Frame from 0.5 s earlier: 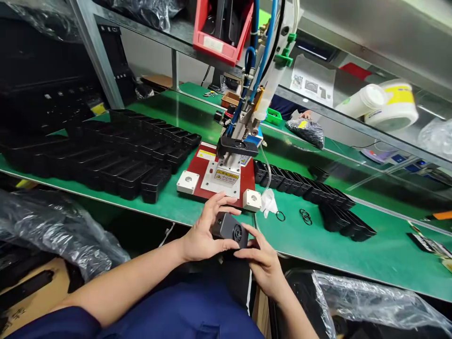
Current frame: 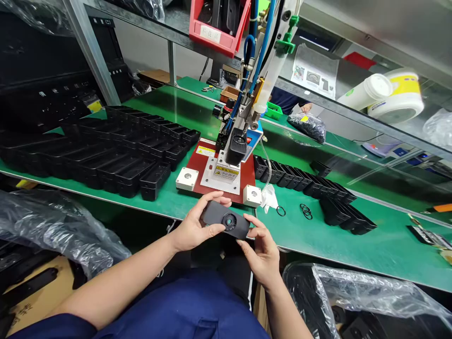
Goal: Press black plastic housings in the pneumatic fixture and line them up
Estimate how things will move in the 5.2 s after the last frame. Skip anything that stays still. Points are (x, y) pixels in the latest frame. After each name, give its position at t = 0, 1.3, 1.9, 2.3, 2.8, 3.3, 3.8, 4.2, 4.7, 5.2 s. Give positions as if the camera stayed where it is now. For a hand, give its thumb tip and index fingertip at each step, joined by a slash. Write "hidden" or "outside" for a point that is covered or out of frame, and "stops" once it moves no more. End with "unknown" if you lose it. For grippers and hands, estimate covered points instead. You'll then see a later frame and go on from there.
black plastic housing shell: (226, 220) (226, 217) (241, 151) (242, 134) (216, 160) (236, 141) (241, 137) stops
left hand: (223, 227)/(221, 195) (219, 225)/(215, 199) (236, 159)/(230, 128) (237, 136)/(233, 116) (235, 150)/(213, 128) (229, 127)/(228, 126) (234, 122)/(236, 128) (232, 122)/(239, 126) stops
right hand: (242, 241)/(248, 240) (240, 229)/(249, 208) (248, 163)/(259, 139) (250, 142)/(257, 127) (227, 187)/(253, 150) (250, 155)/(256, 131) (253, 136)/(253, 130) (259, 132)/(250, 130) stops

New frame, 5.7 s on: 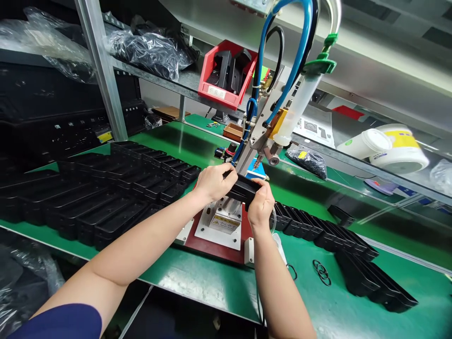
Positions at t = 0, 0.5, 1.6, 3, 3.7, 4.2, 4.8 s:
black plastic housing shell: (244, 187) (245, 187) (241, 188) (266, 324) (247, 289) (264, 314) outside
black L-shaped ribbed cover: (242, 197) (242, 197) (240, 199) (279, 321) (254, 281) (273, 308) (330, 332)
left hand: (233, 172)/(235, 176) (240, 165)/(233, 177) (232, 172)/(238, 179) (256, 309)/(267, 311) (238, 245)/(236, 258) (257, 272)/(249, 279) (296, 298)/(289, 296)
right hand: (264, 187)/(251, 182) (267, 185)/(253, 183) (264, 187)/(255, 181) (317, 298)/(293, 257) (311, 286)/(274, 255) outside/(292, 308) outside

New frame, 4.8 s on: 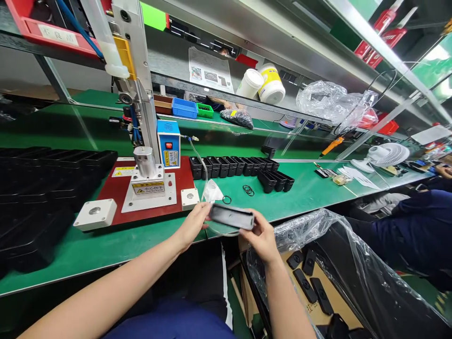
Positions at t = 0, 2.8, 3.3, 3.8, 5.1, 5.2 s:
black L-shaped ribbed cover: hidden hidden (62, 277) (115, 257) (115, 257) (119, 252)

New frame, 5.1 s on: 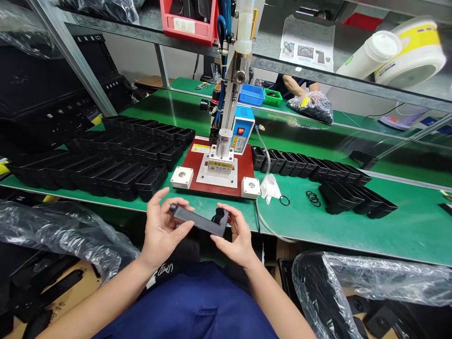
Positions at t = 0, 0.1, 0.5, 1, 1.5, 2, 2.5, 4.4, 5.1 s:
black L-shaped ribbed cover: (200, 219) (203, 217) (218, 186) (227, 128) (231, 133) (225, 134) stops
thin black ring: (285, 201) (285, 201) (285, 201) (285, 201) (285, 201) (286, 203) (235, 131) hidden hidden
left hand: (192, 221)/(172, 191) (190, 217)/(176, 191) (203, 171)/(204, 172) (215, 119)/(219, 118) (212, 124)/(218, 121) (191, 196)/(195, 192) (185, 195)/(190, 192) (190, 188)/(190, 173) unknown
right hand: (213, 235)/(223, 208) (217, 231)/(226, 205) (227, 199)/(237, 176) (239, 134)/(244, 126) (242, 145)/(245, 138) (286, 204)/(285, 206) (241, 139)/(238, 140) (242, 194)/(244, 194) outside

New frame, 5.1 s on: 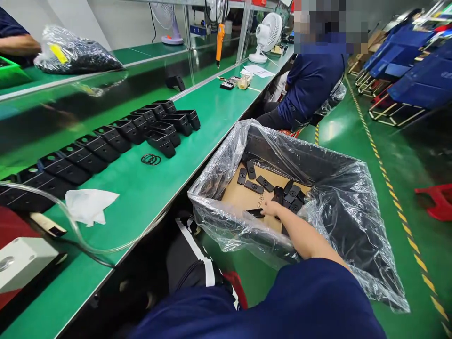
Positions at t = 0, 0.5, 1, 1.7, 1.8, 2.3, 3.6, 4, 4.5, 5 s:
black plastic housing shell: (256, 213) (249, 194) (238, 166) hidden hidden outside hidden hidden hidden hidden

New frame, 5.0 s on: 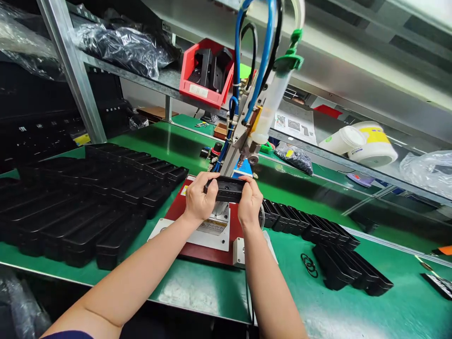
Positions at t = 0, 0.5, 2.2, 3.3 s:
black plastic housing shell: (226, 189) (230, 187) (237, 298) (246, 305)
black L-shaped ribbed cover: (226, 199) (232, 202) (248, 313) (258, 314)
left hand: (215, 180)/(220, 175) (215, 180)/(220, 177) (231, 321)/(245, 280) unknown
right hand: (248, 183)/(239, 179) (246, 174)/(239, 178) (271, 271)/(253, 275) (302, 302)/(271, 267)

